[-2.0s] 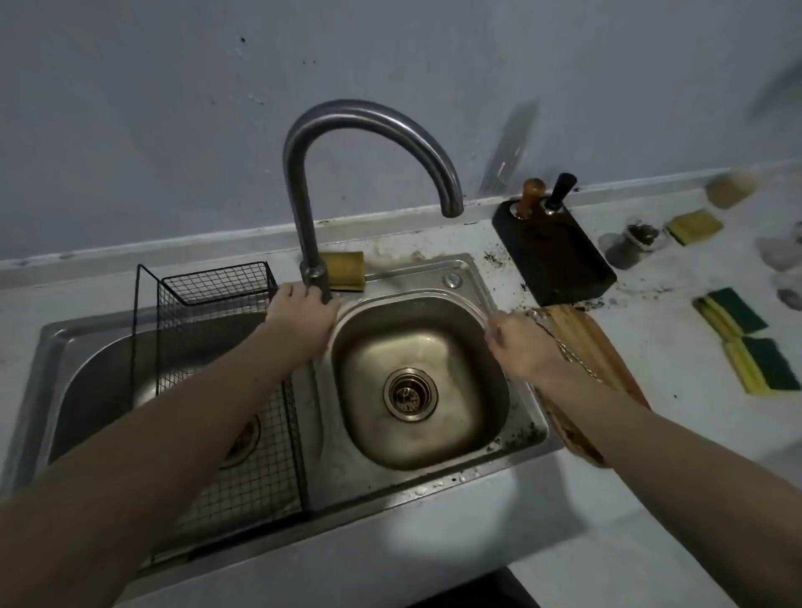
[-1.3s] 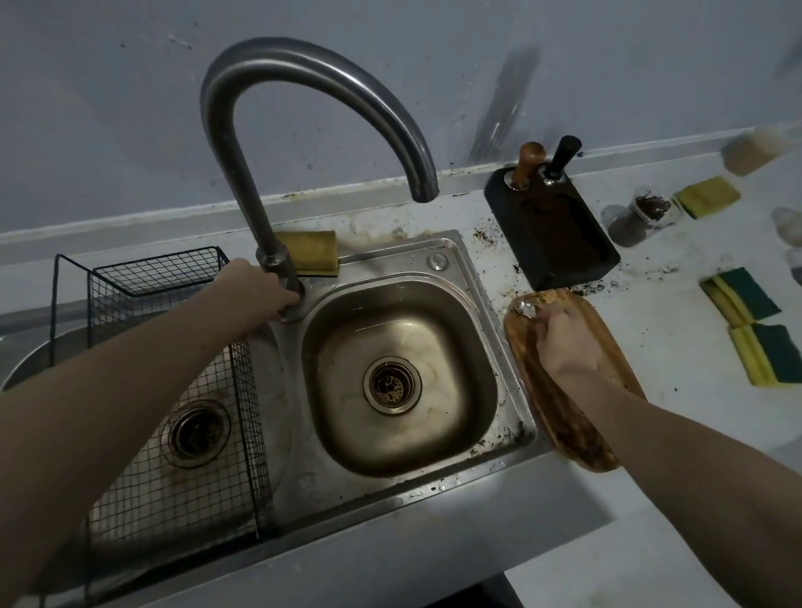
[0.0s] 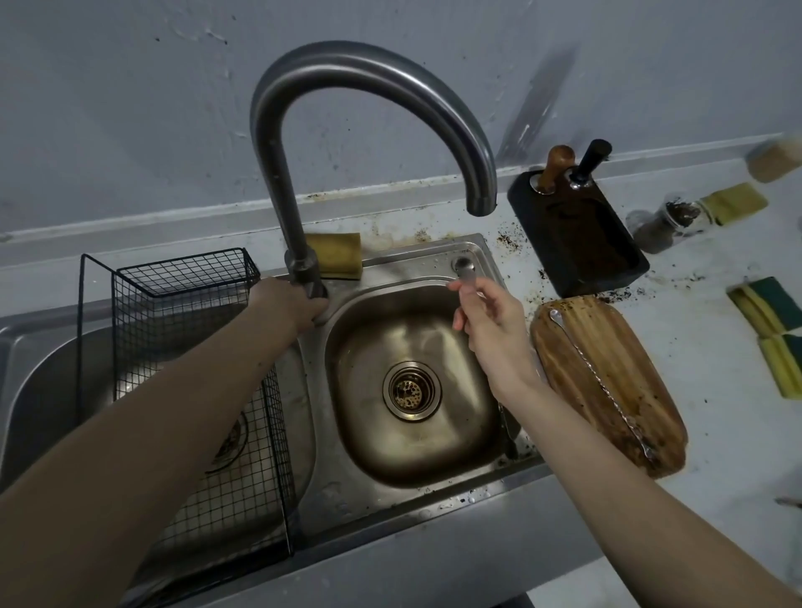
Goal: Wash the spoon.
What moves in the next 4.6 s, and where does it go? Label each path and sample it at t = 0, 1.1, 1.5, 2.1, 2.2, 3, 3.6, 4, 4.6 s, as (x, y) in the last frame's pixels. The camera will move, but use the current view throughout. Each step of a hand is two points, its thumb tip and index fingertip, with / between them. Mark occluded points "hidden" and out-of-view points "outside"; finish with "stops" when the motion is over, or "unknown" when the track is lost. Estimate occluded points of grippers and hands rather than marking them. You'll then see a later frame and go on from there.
long twisted metal bar spoon: (485, 343) (474, 342) (468, 341) (446, 315) (441, 316) (439, 308) (441, 301) (437, 295) (447, 280)
left hand: (302, 321)/(317, 306) (289, 322)/(318, 298) (290, 321)/(317, 298) (316, 333)/(337, 295) (371, 337)/(375, 300) (435, 296)/(449, 292) (443, 285)/(453, 289) (436, 279)/(445, 279) (441, 281)/(455, 281)
right hand: (467, 287)/(450, 286) (453, 282)/(432, 282) (450, 277)/(425, 287) (441, 253)/(424, 273) (437, 253)/(420, 264) (450, 231)/(436, 227) (449, 229)/(451, 224) (439, 229)/(435, 220) (466, 218)/(457, 209)

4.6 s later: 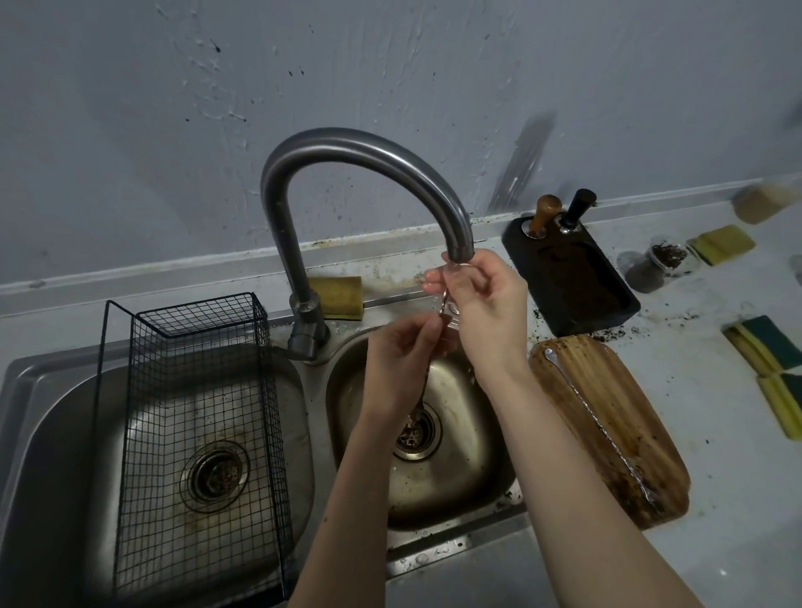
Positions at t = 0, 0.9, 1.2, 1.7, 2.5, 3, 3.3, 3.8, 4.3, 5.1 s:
long twisted metal bar spoon: (437, 323) (449, 287) (463, 258) (481, 231) (539, 232) (452, 301) (443, 306) (502, 295) (491, 343) (458, 361)
left hand: (433, 324)/(446, 324) (435, 323)/(450, 327) (438, 317)/(447, 317) (438, 314)/(445, 320) (422, 313)/(425, 302) (419, 344)/(428, 336) unknown
right hand: (453, 268)/(444, 261) (448, 269)/(448, 253) (447, 272)/(449, 253) (460, 264)/(462, 237) (512, 240)/(520, 234) (452, 286)/(441, 286) (445, 280)/(430, 284) (537, 269)/(532, 258) (535, 356)/(515, 349) (471, 410)/(451, 416)

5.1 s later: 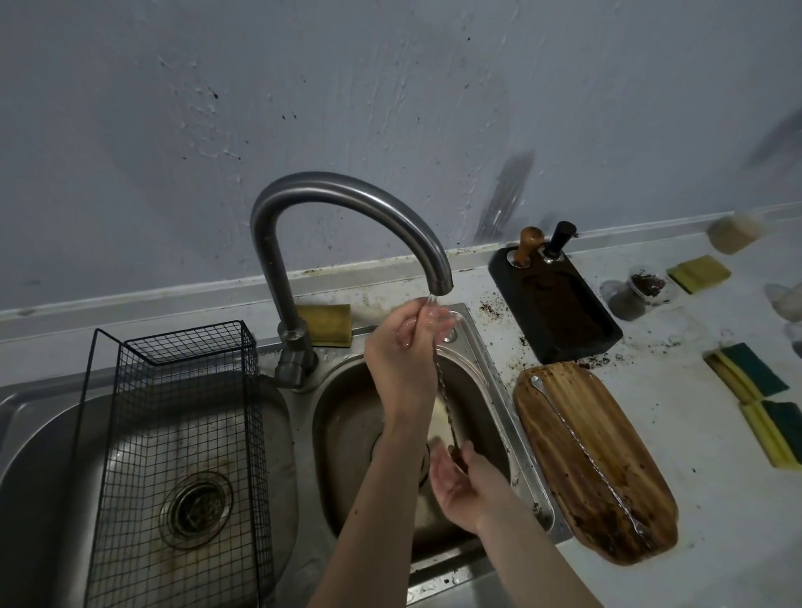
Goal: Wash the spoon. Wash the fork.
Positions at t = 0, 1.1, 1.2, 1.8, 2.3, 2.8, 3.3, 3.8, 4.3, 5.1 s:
long twisted metal bar spoon: (442, 389) (418, 363) (419, 364) (411, 378) (412, 370) (406, 368) (410, 378) (411, 384) (409, 387) (385, 374)
long twisted metal bar spoon: (586, 454) (586, 454) (586, 454) (586, 454) (586, 454) (586, 454) (586, 448) (584, 440) (514, 413) (438, 419)
left hand: (430, 309)/(434, 297) (408, 354)/(426, 373) (405, 363)/(426, 375) (417, 398)/(419, 391) (414, 379)/(429, 374) (416, 350)/(426, 363) (420, 346)/(425, 373) (414, 346)/(426, 376) (446, 349)/(441, 346) (410, 322)/(426, 327)
right hand: (457, 438)/(437, 445) (444, 349)/(417, 356) (453, 330)/(414, 344) (420, 330)/(403, 335) (418, 329)/(415, 317) (537, 411)/(539, 394) (564, 423)/(563, 408) (563, 429)/(558, 404) (473, 374)/(463, 366) (435, 380)/(429, 375)

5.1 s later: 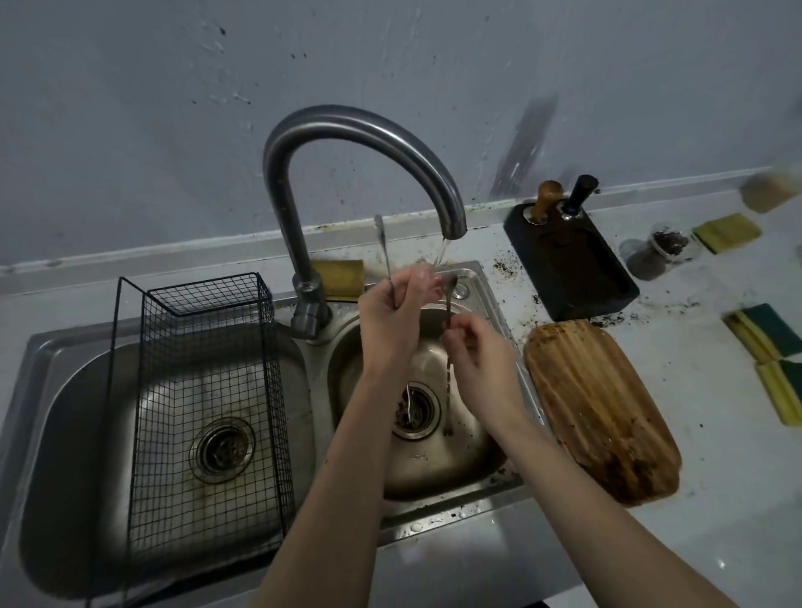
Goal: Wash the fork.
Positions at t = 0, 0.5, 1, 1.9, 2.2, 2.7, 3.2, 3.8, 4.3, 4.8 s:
long twisted metal bar spoon: (397, 321) (400, 371) (411, 355) (427, 351) (429, 347) (442, 327) (452, 307) (401, 304) (413, 315) (438, 324)
long twisted metal bar spoon: (449, 351) (419, 308) (466, 270) (540, 208) (590, 195) (607, 211) (633, 226) (597, 233) (488, 324) (496, 355)
left hand: (423, 271)/(439, 275) (422, 334)/(440, 338) (437, 316)/(444, 318) (434, 295)/(438, 292) (418, 288)/(430, 288) (420, 272)/(429, 262) (441, 259)/(441, 234) (420, 280)/(434, 268) (422, 289)/(441, 291) (437, 280)/(465, 294)
right hand: (447, 330)/(441, 324) (433, 274)/(422, 270) (442, 235)/(431, 225) (498, 211)/(495, 197) (524, 208)/(525, 200) (532, 221)/(533, 215) (549, 231)/(555, 225) (529, 235)/(529, 222) (447, 322)/(435, 326) (448, 341)/(438, 334)

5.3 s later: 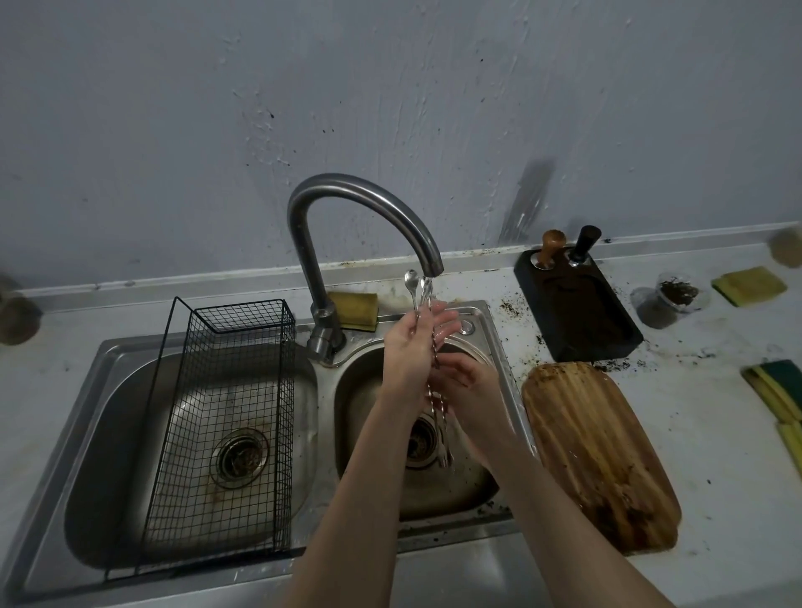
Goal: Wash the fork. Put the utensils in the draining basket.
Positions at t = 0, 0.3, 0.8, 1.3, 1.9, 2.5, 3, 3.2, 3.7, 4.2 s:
long twisted metal bar spoon: (425, 361) (424, 363) (427, 363) (418, 336) (415, 332) (397, 346) (388, 337) (366, 346) (203, 388) (227, 412)
long twisted metal bar spoon: (436, 367) (435, 370) (434, 370) (422, 337) (418, 333) (400, 346) (392, 338) (369, 347) (227, 385) (248, 404)
left hand: (424, 310)/(443, 309) (418, 308)/(436, 303) (423, 308)/(437, 303) (435, 287)/(442, 282) (420, 303)/(421, 302) (397, 351)/(418, 354) (372, 369)/(387, 372) (352, 375)/(364, 381) (215, 419)/(221, 427) (241, 426)/(247, 437)
right hand: (428, 369)/(425, 363) (426, 376)/(422, 368) (427, 370)/(420, 369) (423, 341)/(417, 342) (412, 341)/(410, 342) (397, 345)/(391, 347) (390, 333)/(382, 327) (371, 336)/(369, 332) (304, 357)/(301, 359) (287, 341)/(286, 340)

